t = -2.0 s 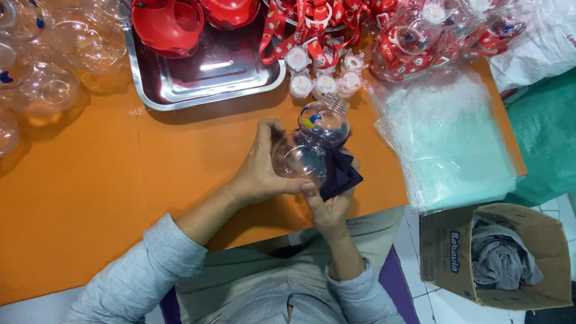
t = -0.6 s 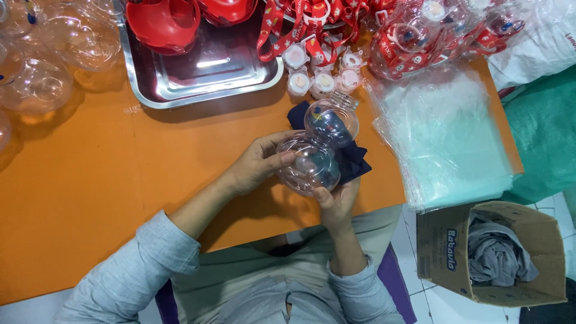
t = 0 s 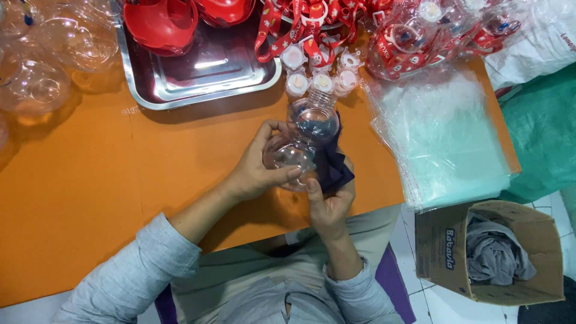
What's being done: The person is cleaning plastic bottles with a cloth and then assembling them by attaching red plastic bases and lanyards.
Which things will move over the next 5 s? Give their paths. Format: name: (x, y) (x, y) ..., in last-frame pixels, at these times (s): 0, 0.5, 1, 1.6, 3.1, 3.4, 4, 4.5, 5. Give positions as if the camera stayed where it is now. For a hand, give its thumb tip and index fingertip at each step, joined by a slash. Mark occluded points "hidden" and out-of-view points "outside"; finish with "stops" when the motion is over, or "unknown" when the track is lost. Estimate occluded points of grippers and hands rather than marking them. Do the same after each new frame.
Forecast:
clear plastic bottle with printed face: (301, 144) (311, 144) (303, 140) (299, 134) (301, 148) (299, 141) (300, 139) (293, 135) (283, 133)
navy cleaning cloth: (333, 167) (347, 160) (333, 157) (323, 136) (330, 155) (332, 146) (332, 153) (323, 160) (329, 153)
left hand: (300, 170)/(289, 130) (313, 194)/(304, 128) (305, 188)/(292, 118) (297, 189)/(287, 119) (310, 201)/(289, 139) (315, 199)/(287, 123) (316, 197)/(292, 135) (303, 180)/(275, 104) (304, 179)/(274, 115)
right hand: (312, 179)/(330, 153) (336, 163)/(333, 152) (316, 163)/(326, 141) (306, 175)/(305, 155) (336, 174)/(334, 135) (337, 160)/(311, 151) (340, 162)/(308, 147) (331, 166)/(303, 147) (309, 192)/(305, 165)

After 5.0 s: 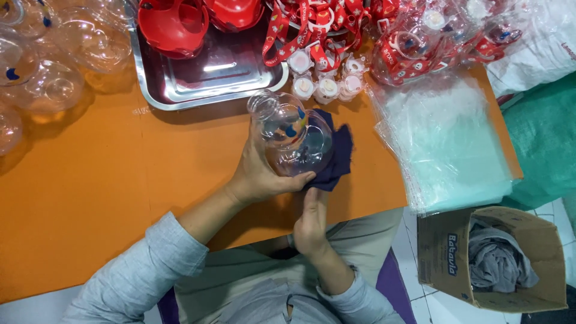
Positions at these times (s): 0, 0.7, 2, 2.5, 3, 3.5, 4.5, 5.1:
clear plastic bottle with printed face: (292, 133) (279, 130) (277, 135) (285, 143) (267, 130) (292, 156) (300, 180) (298, 156)
navy cleaning cloth: (335, 155) (309, 138) (311, 156) (303, 185) (290, 153) (320, 152) (312, 156) (326, 135)
left hand: (312, 178)/(283, 116) (276, 150)/(275, 104) (276, 132)/(281, 119) (304, 159)/(277, 114) (270, 145)/(269, 111) (295, 161)/(290, 119) (311, 212)/(300, 169) (311, 177)/(295, 131)
right hand: (315, 192)/(311, 166) (301, 174)/(312, 135) (303, 180)/(328, 139) (311, 172)/(293, 164) (279, 182)/(287, 148) (326, 156)/(301, 145) (314, 137)/(328, 169) (313, 145)/(300, 156)

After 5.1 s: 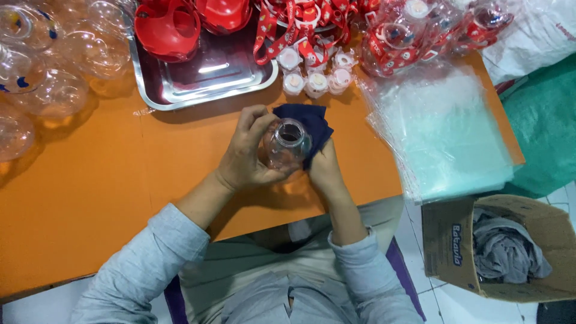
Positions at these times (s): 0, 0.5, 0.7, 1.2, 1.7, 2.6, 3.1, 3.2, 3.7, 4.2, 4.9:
clear plastic bottle with printed face: (285, 146) (262, 125) (277, 132) (270, 112) (273, 107) (280, 105) stops
navy cleaning cloth: (311, 124) (308, 144) (316, 131) (291, 155) (282, 165) (265, 170) (265, 174) (264, 174) (264, 173) (277, 156) (269, 169)
red plastic base: (167, 31) (167, 31) (167, 31) (167, 31) (167, 31) (168, 29) (178, 30) (177, 29) (150, 4) (242, 144) (271, 152)
left hand: (298, 165)/(279, 121) (267, 131)/(249, 95) (284, 145)/(255, 101) (278, 122)/(239, 69) (264, 136)/(250, 73) (173, 70)/(168, 43) (169, 46)/(171, 49) (175, 51)/(173, 50) (148, 25)/(150, 21) (222, 161)/(222, 152) (252, 179)/(261, 166)
right hand: (298, 134)/(287, 145) (300, 151)/(297, 156) (303, 130)/(290, 130) (315, 140)/(298, 137) (297, 159)/(285, 146) (278, 173)/(264, 155) (277, 177)/(263, 159) (276, 176)/(262, 159) (275, 174)/(264, 157) (279, 176)/(280, 144) (268, 198)/(264, 160)

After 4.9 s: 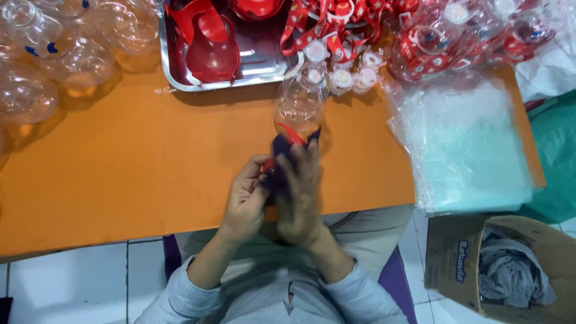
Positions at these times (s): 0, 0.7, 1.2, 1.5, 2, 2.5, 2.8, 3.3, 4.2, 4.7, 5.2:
navy cleaning cloth: (283, 167) (350, 159) (347, 181) (332, 175) (333, 143) (366, 115) (367, 132) (337, 149) (321, 160) (317, 151) (321, 130)
red plastic base: (286, 148) (319, 184) (337, 207) (354, 157) (358, 115) (337, 128) (334, 136) (322, 152) (324, 136) (315, 141) (307, 151)
left hand: (265, 174)/(275, 161) (282, 179)/(294, 166) (321, 198)/(338, 186) (314, 169)/(331, 158) (329, 132)/(337, 129) (309, 123)/(320, 115) (310, 122)/(320, 122) (310, 121)/(339, 131) (315, 123)/(331, 126) (308, 123)/(326, 128) (304, 128)/(320, 132)
right hand: (279, 196)/(279, 157) (354, 184)/(329, 164) (356, 197)/(349, 159) (319, 205)/(322, 171) (327, 166)/(327, 133) (373, 123)/(352, 116) (369, 133)/(360, 138) (350, 148)/(336, 139) (321, 172)/(321, 159) (320, 162)/(320, 149) (319, 138)/(320, 130)

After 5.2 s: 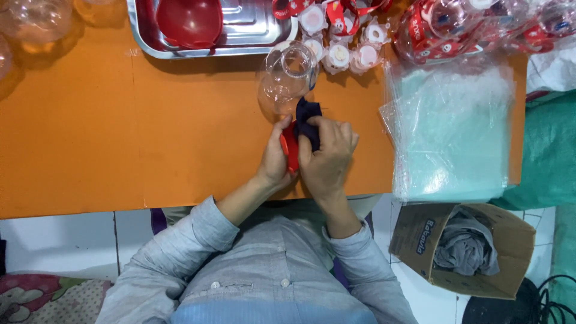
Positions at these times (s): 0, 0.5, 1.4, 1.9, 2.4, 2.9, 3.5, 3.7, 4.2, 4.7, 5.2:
navy cleaning cloth: (308, 122) (294, 145) (314, 131) (293, 159) (287, 174) (312, 132) (306, 125) (316, 122) (306, 125) (302, 139) (303, 141)
red plastic base: (290, 147) (299, 143) (295, 147) (306, 143) (303, 143) (295, 145) (292, 146) (295, 142) (292, 148) stops
left hand: (292, 113)/(308, 118) (295, 115)/(328, 123) (289, 119)/(310, 120) (289, 118)/(323, 119) (289, 118)/(322, 120) (291, 114)/(314, 112) (292, 111)/(309, 113) (293, 113)/(310, 116) (292, 114)/(308, 115) (292, 118)/(304, 123) (290, 122)/(304, 127)
right hand: (305, 130)/(307, 123) (290, 152)/(285, 144) (318, 138)/(317, 131) (292, 171)/(288, 161) (287, 182)/(281, 174) (317, 135)/(322, 127) (308, 132)/(310, 127) (317, 131)/(320, 125) (302, 134)/(305, 124) (298, 143)/(299, 135) (298, 144)/(300, 135)

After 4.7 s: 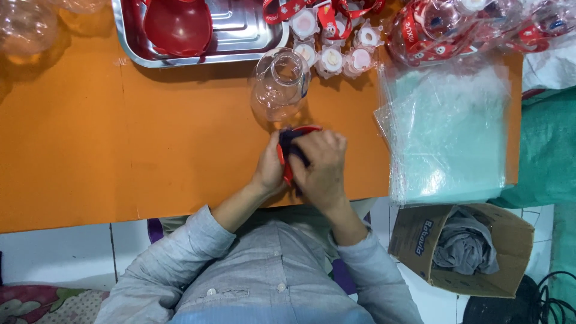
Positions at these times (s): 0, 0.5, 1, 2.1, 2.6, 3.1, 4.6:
navy cleaning cloth: (292, 148) (294, 150) (292, 161) (284, 170) (287, 166) (301, 172) (307, 169)
red plastic base: (288, 153) (288, 155) (301, 145) (298, 150) (296, 148) (292, 149) (297, 155)
left hand: (283, 125)/(296, 130) (282, 129)/(295, 134) (298, 120)/(315, 130) (290, 128)/(320, 131) (291, 128)/(317, 130) (291, 126)/(307, 129) (301, 122)/(307, 135)
right hand: (289, 152)/(289, 143) (289, 153)/(291, 143) (284, 170)/(282, 160) (293, 177)/(286, 174) (295, 169)/(290, 161) (305, 160)/(306, 154) (317, 157)/(318, 149)

